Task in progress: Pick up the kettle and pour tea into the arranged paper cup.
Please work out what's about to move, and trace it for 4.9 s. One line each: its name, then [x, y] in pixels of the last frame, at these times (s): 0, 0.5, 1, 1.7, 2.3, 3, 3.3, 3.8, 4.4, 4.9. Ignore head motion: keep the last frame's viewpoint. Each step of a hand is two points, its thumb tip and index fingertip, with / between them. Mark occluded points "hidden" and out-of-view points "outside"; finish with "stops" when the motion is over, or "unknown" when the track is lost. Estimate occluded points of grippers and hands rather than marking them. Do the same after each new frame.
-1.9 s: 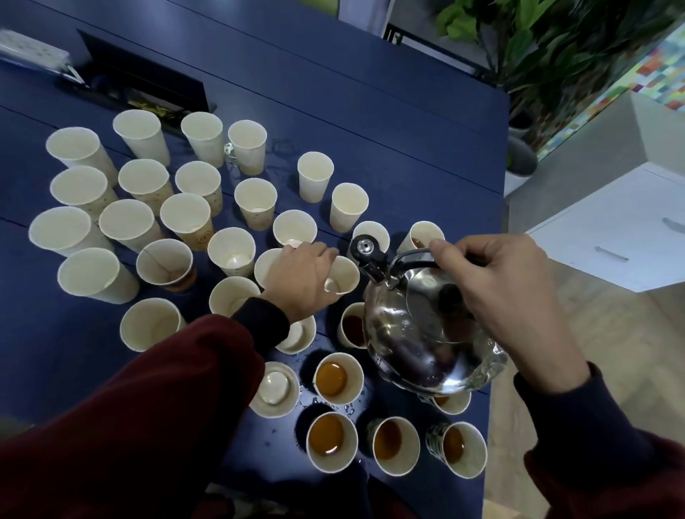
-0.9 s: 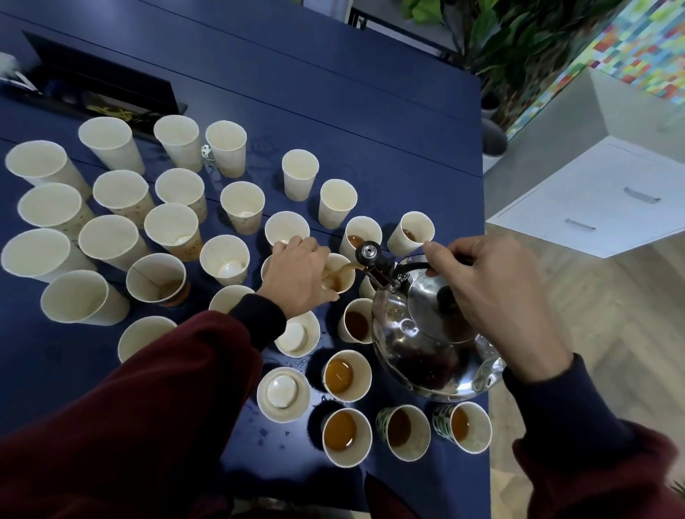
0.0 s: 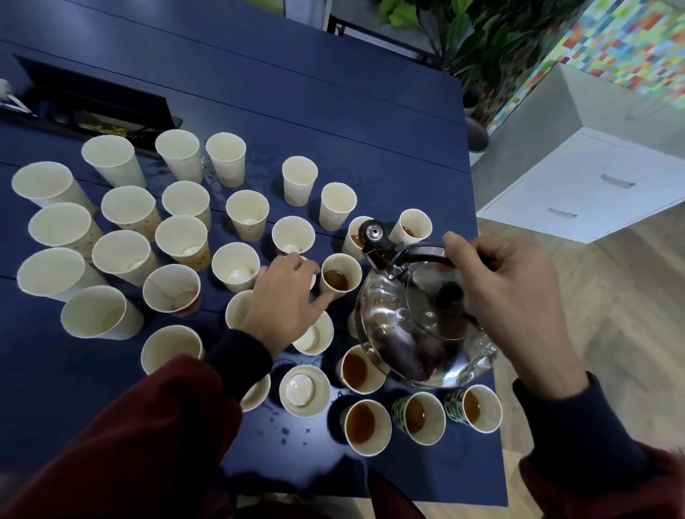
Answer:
stainless steel kettle: [424, 319] [413, 379] [414, 386] [424, 403] [426, 494] [437, 493] [433, 478] [411, 473] [355, 468] [340, 470]
left hand: [330, 295]/[314, 275] [326, 345]/[304, 301] [324, 342]/[309, 306] [322, 366]/[294, 334] [320, 413]/[305, 363] [325, 410]/[297, 368] [327, 411]/[297, 370] [287, 414]/[245, 371] [259, 405]/[222, 359] [257, 401]/[230, 363]
right hand: [449, 230]/[451, 280] [408, 283]/[426, 322] [388, 302]/[401, 330] [416, 317]/[432, 353] [400, 401]/[418, 439] [399, 403]/[413, 434] [398, 393]/[414, 423] [397, 376]/[426, 417] [316, 370]/[346, 403] [290, 366]/[337, 409]

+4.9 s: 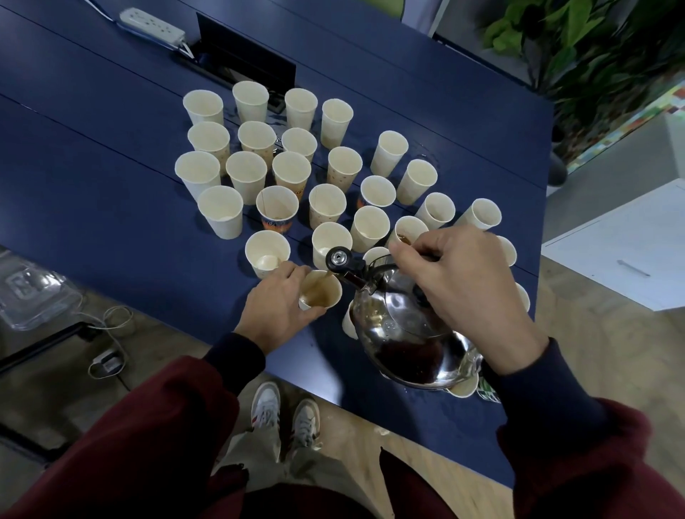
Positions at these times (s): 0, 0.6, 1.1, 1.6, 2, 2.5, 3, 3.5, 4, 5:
stainless steel kettle: [413, 324] [410, 331] [412, 304] [422, 273] [395, 248] [394, 250] [400, 250] [396, 201] [327, 143] [314, 133]
left hand: [326, 305]/[311, 270] [326, 305]/[312, 271] [330, 260]/[318, 234] [340, 259]/[329, 226] [333, 254]/[329, 224] [334, 255]/[331, 226] [336, 254]/[334, 219] [385, 144]/[379, 151] [375, 81]/[368, 104] [355, 70]/[327, 84]
right hand: [394, 237]/[420, 280] [398, 246]/[410, 283] [424, 210]/[442, 260] [424, 191]/[431, 232] [407, 181]/[411, 213] [396, 176]/[407, 217] [403, 181]/[410, 216] [447, 118]/[430, 179] [368, 66]/[350, 104] [362, 225]/[386, 214]

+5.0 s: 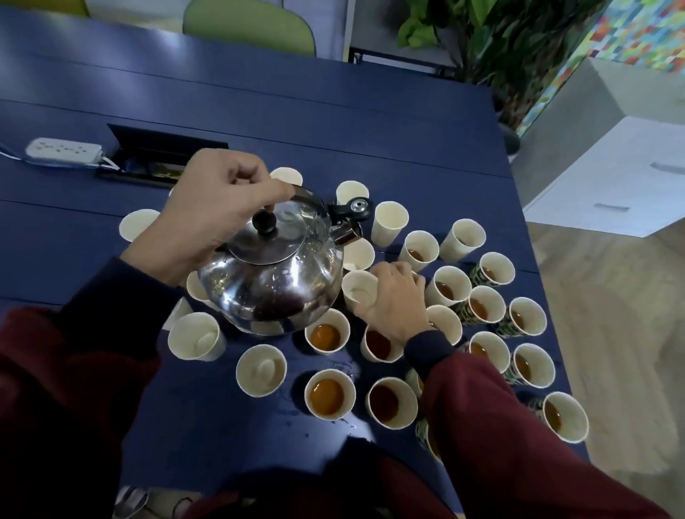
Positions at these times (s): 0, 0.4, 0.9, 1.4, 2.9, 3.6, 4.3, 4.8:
stainless steel kettle: [273, 265] [270, 262] [272, 256] [271, 252] [281, 264] [267, 260] [270, 242] [281, 245]
white paper cup: [361, 290] [377, 259] [363, 262] [355, 258] [356, 275] [358, 300] stops
orange patterned paper cup: [358, 255] [358, 255] [358, 255] [358, 255] [358, 255] [358, 255] [348, 240] [350, 241]
left hand: [295, 186]/[269, 209] [298, 173]/[271, 197] [319, 174]/[291, 191] [328, 184]/[299, 194] [337, 203]/[308, 213] [306, 177]/[283, 194] [314, 169]/[293, 182] [335, 174]/[313, 185]
right hand: [352, 299]/[372, 278] [362, 267]/[384, 243] [348, 281]/[364, 234] [343, 274]/[358, 232] [338, 292]/[363, 255] [356, 262]/[377, 240] [337, 258]/[353, 228] [338, 257]/[354, 221]

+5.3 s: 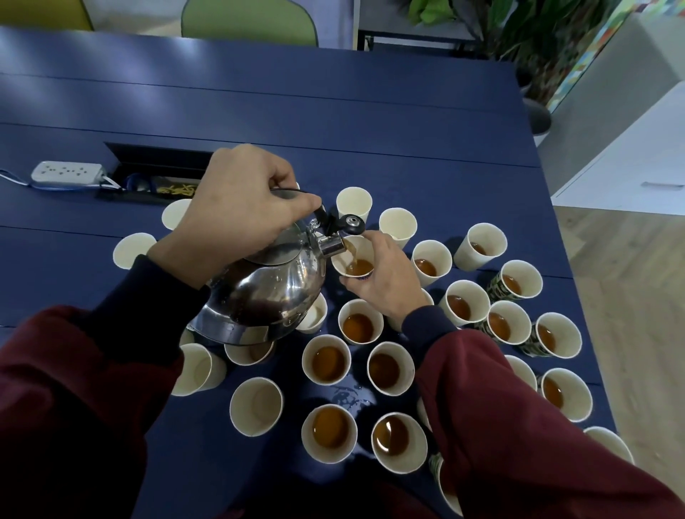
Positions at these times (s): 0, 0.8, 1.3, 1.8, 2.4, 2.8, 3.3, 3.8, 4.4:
stainless steel kettle: [260, 278] [267, 265] [271, 250] [258, 240] [208, 243] [194, 237] [209, 212] [231, 203] [228, 195]
orange patterned paper cup: [354, 257] [355, 264] [352, 272] stops
tall white paper cup: [397, 227] [397, 227] [394, 229] [387, 216] [340, 228] [325, 234] [327, 219] [336, 210] [392, 193]
left hand: [320, 193]/[293, 205] [311, 177]/[284, 198] [306, 159]/[279, 183] [293, 151]/[267, 173] [277, 149]/[247, 164] [264, 154]/[237, 166] [283, 141]/[257, 153] [283, 124]/[261, 139] [261, 106]/[242, 126]
right hand: [341, 278]/[360, 237] [344, 285]/[361, 248] [381, 241]/[406, 199] [373, 232]/[393, 203] [316, 246]/[336, 200] [301, 252]/[321, 209] [300, 234]/[325, 200] [311, 217]/[335, 191] [376, 195]/[402, 178]

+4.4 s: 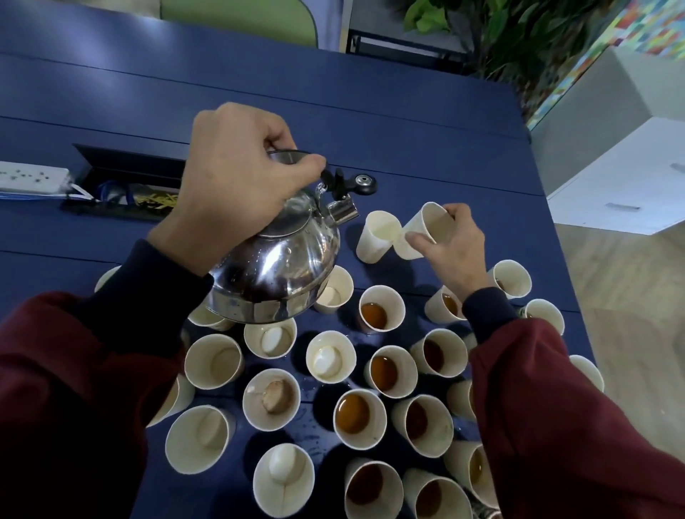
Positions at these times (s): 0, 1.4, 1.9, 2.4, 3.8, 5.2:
stainless steel kettle: [274, 251] [258, 257] [260, 318] [200, 355] [127, 325] [217, 228]
tall white paper cup: [425, 230] [421, 269] stops
tall white paper cup: [378, 235] [369, 230] [391, 243] [364, 279] [298, 284] [357, 233]
left hand: [323, 149]/[294, 169] [310, 159]/[281, 178] [322, 176]/[284, 206] [267, 192]/[227, 223] [231, 204]/[192, 226] [266, 124]/[236, 142]
right hand: [411, 233]/[437, 216] [357, 244]/[377, 208] [391, 242]/[410, 230] [341, 287]/[367, 249] [269, 306]/[298, 262] [348, 234]/[367, 220]

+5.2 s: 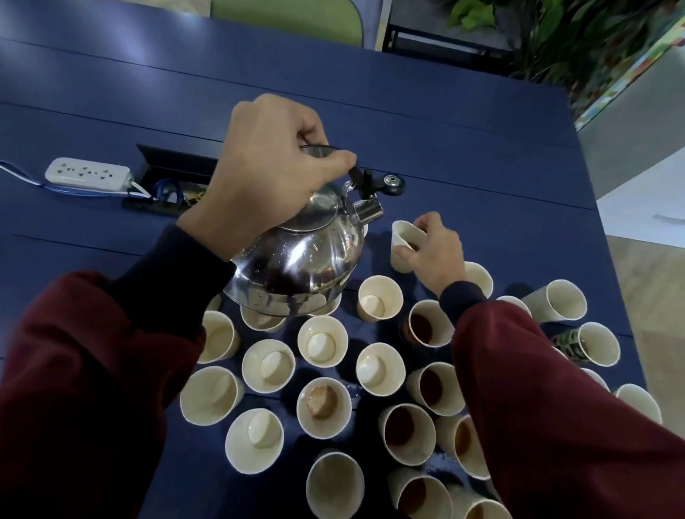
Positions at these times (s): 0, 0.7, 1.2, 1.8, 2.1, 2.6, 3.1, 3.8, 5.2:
stainless steel kettle: [296, 246] [294, 259] [273, 288] [251, 332] [249, 335] [261, 342] [265, 314] [191, 245] [138, 325]
speckled paper cup: [379, 299] [379, 299] [380, 280] [371, 293] [371, 295] [373, 298] [374, 295] [366, 298] [366, 298]
tall paper cup with tan base: hidden hidden hidden [353, 230] [353, 230] [353, 230] [353, 230] [353, 230] [312, 285]
left hand: [353, 147]/[320, 163] [355, 159]/[321, 177] [347, 187]/[314, 202] [361, 247]/[320, 255] [362, 248]/[323, 255] [366, 246]/[328, 259] [323, 203]/[291, 221] [241, 132]/[212, 152] [230, 214]/[198, 240]
right hand: [398, 246]/[418, 232] [360, 327]/[385, 273] [363, 295]/[388, 252] [350, 317]/[375, 273] [350, 321]/[375, 277] [352, 322]/[378, 281] [363, 314]/[384, 282] [336, 248]/[372, 205] [285, 304]/[320, 258]

